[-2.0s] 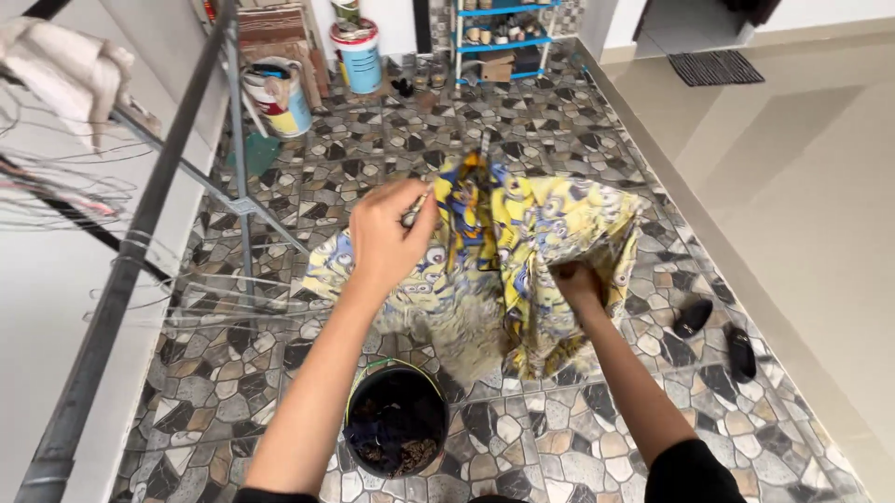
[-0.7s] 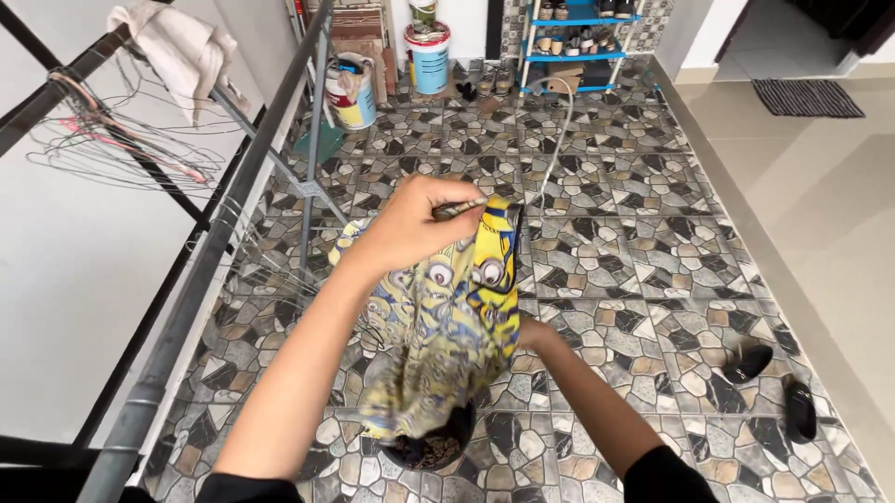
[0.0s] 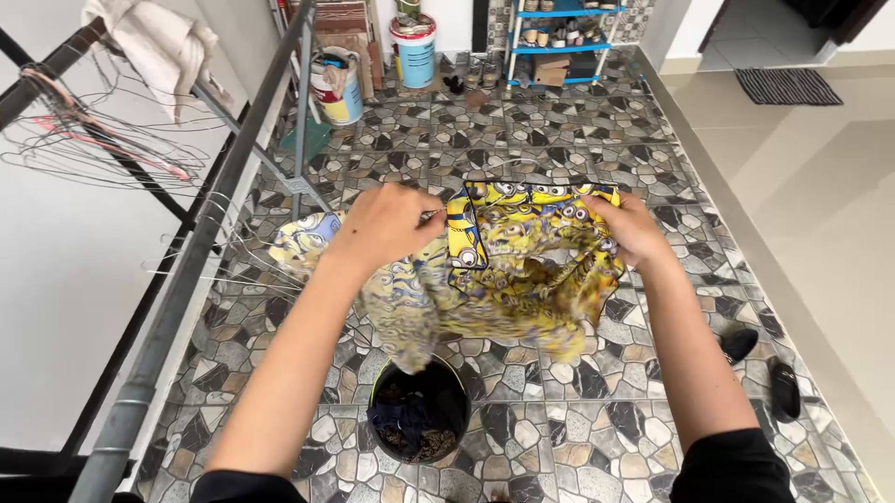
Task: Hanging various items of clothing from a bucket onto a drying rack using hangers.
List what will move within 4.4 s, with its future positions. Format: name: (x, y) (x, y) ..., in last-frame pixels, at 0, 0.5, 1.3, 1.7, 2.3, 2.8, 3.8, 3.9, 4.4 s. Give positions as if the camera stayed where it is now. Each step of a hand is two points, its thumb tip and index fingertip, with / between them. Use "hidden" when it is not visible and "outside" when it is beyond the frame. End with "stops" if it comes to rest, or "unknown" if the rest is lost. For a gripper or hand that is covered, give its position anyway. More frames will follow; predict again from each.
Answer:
yellow cartoon-print shirt: (475, 265) (483, 256) (475, 272) (460, 280) (465, 268) (464, 269) (461, 270) stops
wire hanger: (510, 189) (492, 127) (489, 129) (474, 146) (449, 139) (458, 143) (453, 141) (451, 141) (457, 145)
left hand: (436, 223)/(442, 216) (449, 188)/(450, 184) (442, 192)/(444, 186) (432, 201)/(428, 199) (411, 193)/(387, 182) (421, 202)/(400, 193) (417, 207)/(397, 196) stops
right hand: (585, 198)/(583, 202) (525, 279)/(555, 266) (534, 250)/(566, 237) (544, 274)/(540, 276) (539, 297)/(535, 273) (516, 297)/(513, 293) (538, 284)/(535, 277) (541, 284)/(536, 271) (532, 290)/(543, 280)

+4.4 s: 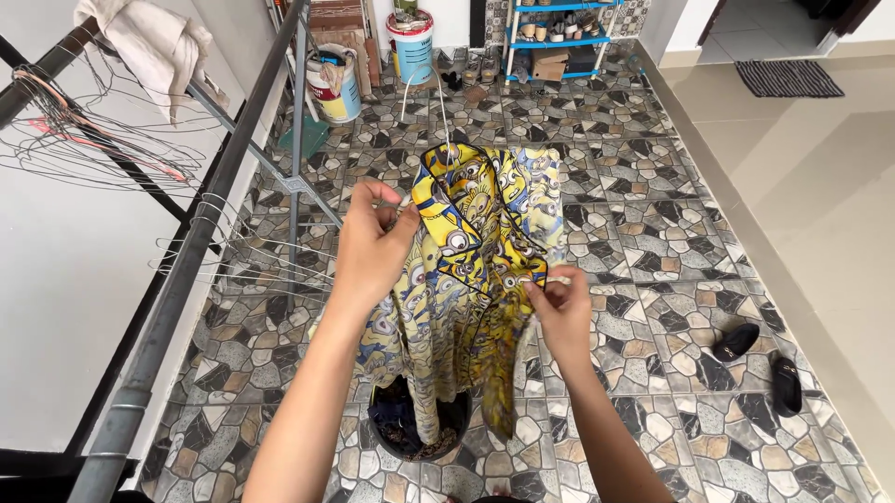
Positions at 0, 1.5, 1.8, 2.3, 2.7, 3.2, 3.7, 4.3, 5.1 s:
yellow cartoon-print shirt: (459, 277) (450, 333) (453, 339) (455, 346) (457, 327) (502, 313) (469, 360) (238, 420) outside
wire hanger: (449, 144) (428, 234) (437, 236) (442, 236) (507, 250) (540, 236) (425, 328) (14, 405) outside
left hand: (412, 210)/(391, 201) (474, 298)/(461, 294) (468, 297)/(463, 289) (474, 298)/(467, 292) (466, 280)/(463, 260) (411, 280)/(411, 257) (398, 341)/(382, 336) outside outside
right hand: (530, 288)/(541, 277) (495, 297)/(497, 285) (479, 303)/(486, 288) (489, 301)/(488, 289) (513, 235)/(504, 244) (557, 221)/(545, 232) (517, 341)/(496, 299) (222, 343)/(215, 345) (16, 396)/(12, 373)

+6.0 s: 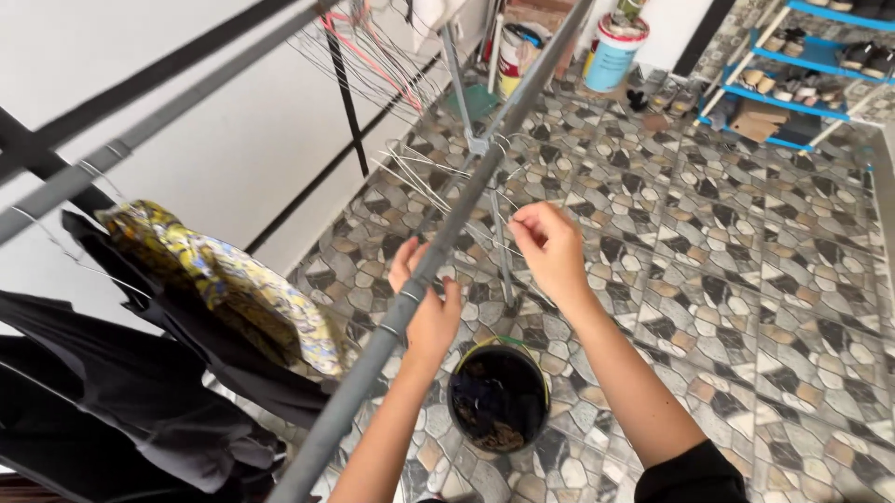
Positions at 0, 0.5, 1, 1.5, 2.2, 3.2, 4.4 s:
small black strappy garment: hidden hidden (508, 368) (506, 387) (525, 365) (602, 359) (580, 351)
wire hanger: (501, 238) (651, 415) (610, 378) (572, 364) (568, 359) (695, 359) (753, 376)
left hand: (447, 281)/(426, 244) (455, 354)/(444, 330) (508, 390)/(503, 370) (506, 405)/(484, 385) (513, 383)/(483, 380) (536, 363)/(531, 340) (640, 286)/(629, 288)
right hand: (513, 225)/(518, 222) (632, 417)/(643, 416) (609, 378)/(601, 374) (572, 365)/(566, 357) (559, 361)/(559, 347) (682, 355)/(672, 341) (802, 405)/(776, 392)

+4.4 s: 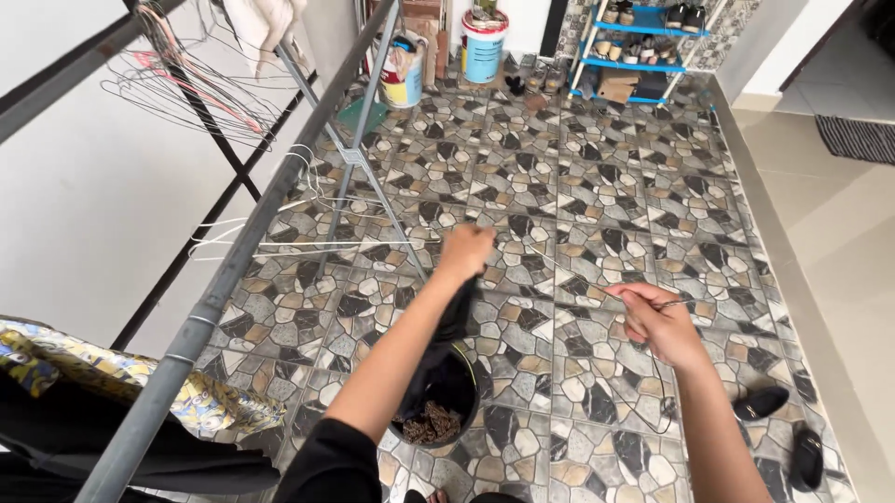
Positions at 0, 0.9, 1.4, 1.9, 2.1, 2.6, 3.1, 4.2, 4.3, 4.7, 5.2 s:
small black strappy garment: (454, 307) (538, 291) (556, 290) (534, 305) (523, 323) (505, 346) (513, 361) (247, 465) (250, 454) (179, 308) (156, 341)
wire hanger: (587, 284) (591, 261) (678, 245) (621, 243) (590, 258) (588, 265) (532, 275) (117, 344) (99, 316) outside (28, 269)
wire hanger: hidden hidden hidden hidden hidden hidden hidden (322, 209) (339, 219) (361, 234) (383, 284)
left hand: (487, 231)/(483, 236) (576, 349)/(539, 351) (515, 303)/(487, 308) (455, 291)/(458, 301) (482, 289)/(486, 298) (501, 295)/(496, 303) (506, 343)/(498, 316) (210, 370)/(216, 352) (173, 333)/(179, 315) (56, 257)/(60, 248) (107, 284)/(48, 285)
right hand: (627, 296)/(607, 292) (632, 243)/(610, 236) (748, 229)/(722, 249) (675, 198)/(674, 196) (625, 206)/(638, 191) (629, 203)/(641, 196) (533, 250)/(538, 231) (340, 244)/(341, 206) (355, 243)/(357, 212) (376, 231)/(373, 228) (412, 279)/(407, 282)

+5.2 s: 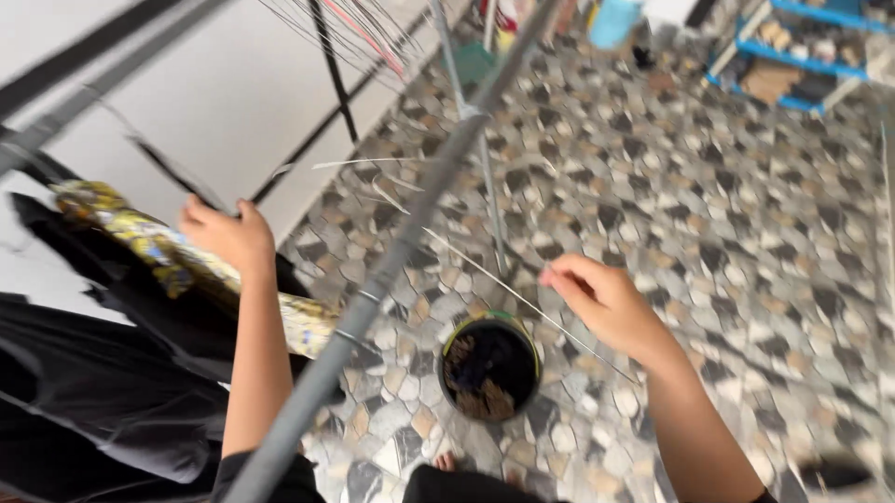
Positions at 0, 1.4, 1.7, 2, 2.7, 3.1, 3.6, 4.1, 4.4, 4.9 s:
small black strappy garment: (280, 272) (282, 301) stops
wire hanger: (182, 179) hidden hidden hidden hidden (238, 264) stops
black shirt with purple trim: hidden (492, 339) (502, 329) (492, 335) (553, 327) (584, 316) (617, 298) (670, 325) (689, 346) (729, 439)
wire hanger: (524, 279) (583, 351) (572, 347) (553, 348) (586, 318) (660, 302) (805, 325) (772, 296) (838, 285) (869, 290)
left hand: (239, 203)/(191, 194) (511, 364)/(521, 351) (518, 348)/(516, 329) (486, 344)/(485, 333) (546, 394)/(563, 362) (535, 310)/(533, 304) (452, 257)/(462, 247) (616, 351)/(578, 299) (673, 383)/(649, 332) (696, 479)/(693, 453)
right hand: (556, 282)/(547, 281) (583, 343)/(579, 338) (571, 344)/(566, 338) (555, 351)/(550, 345) (579, 309)/(562, 316) (642, 291)/(639, 273) (797, 309)/(790, 304) (757, 270)/(743, 257) (807, 255)/(792, 256) (830, 291)/(821, 271)

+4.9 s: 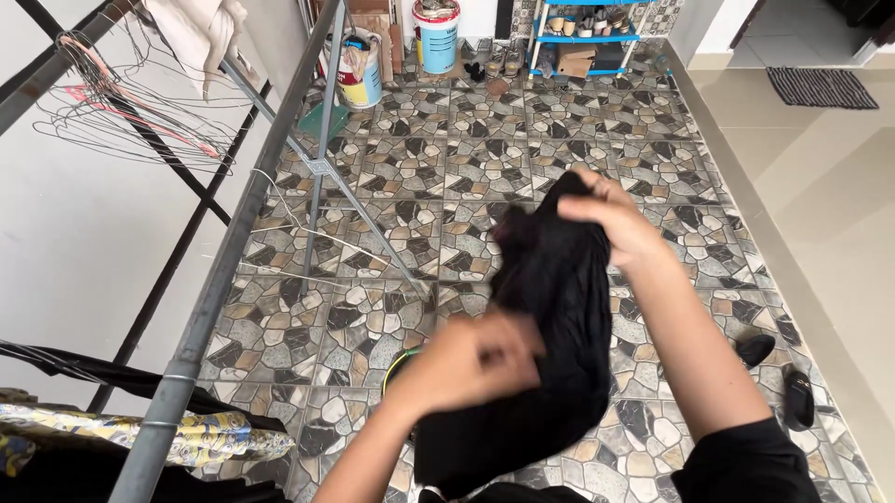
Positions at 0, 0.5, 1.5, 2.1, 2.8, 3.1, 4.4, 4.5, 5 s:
black shirt with purple trim: (545, 335) (531, 294) (517, 266) (516, 255) (450, 293) (461, 308) (488, 260) (505, 250) (533, 234)
wire hanger: (587, 189) (597, 175) (655, 121) (660, 167) (557, 275) (574, 272) (549, 158) (539, 155) (548, 130)
left hand: (526, 375)/(521, 357) (450, 221)/(466, 204) (471, 286)/(446, 266) (464, 174)/(481, 165) (547, 362)/(519, 325) (519, 250)/(504, 205) (475, 159)/(442, 174) (468, 156)/(440, 177) (468, 162)/(454, 191)
right hand: (568, 199)/(564, 188) (587, 198)/(589, 201) (632, 120)/(615, 108) (695, 197)/(689, 156) (551, 266)/(539, 266) (572, 257)/(557, 262) (586, 224)/(598, 216) (544, 251)/(560, 229) (558, 243)/(597, 233)

